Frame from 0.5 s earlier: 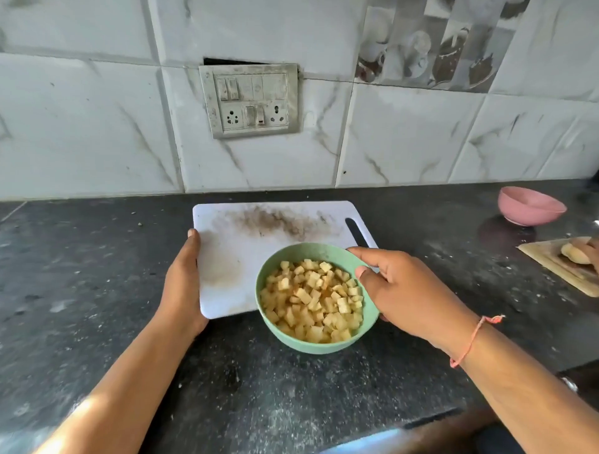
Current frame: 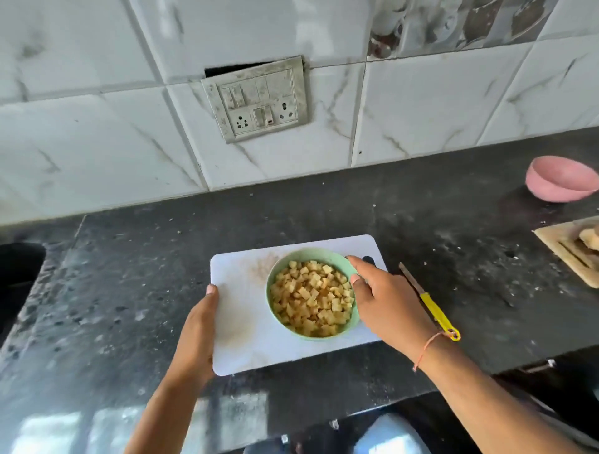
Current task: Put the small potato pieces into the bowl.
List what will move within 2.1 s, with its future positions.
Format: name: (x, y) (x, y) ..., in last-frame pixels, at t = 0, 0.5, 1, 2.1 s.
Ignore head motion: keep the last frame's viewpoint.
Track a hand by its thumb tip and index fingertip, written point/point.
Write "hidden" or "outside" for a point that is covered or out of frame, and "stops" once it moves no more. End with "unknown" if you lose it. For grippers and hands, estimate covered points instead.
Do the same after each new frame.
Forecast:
white plastic cutting board: (298, 301) (301, 339) (319, 325) (323, 324)
green bowl of diced potatoes: (314, 294) (300, 321) (306, 327) (306, 326)
yellow-handled knife: (429, 301) (429, 301) (429, 301) (398, 310)
left hand: (214, 285)/(240, 296) (210, 327)/(229, 345) (231, 319)/(236, 311) (259, 324)/(242, 315)
right hand: (357, 276)/(346, 257) (342, 303)/(332, 284) (345, 306)/(336, 286) (395, 313)/(401, 312)

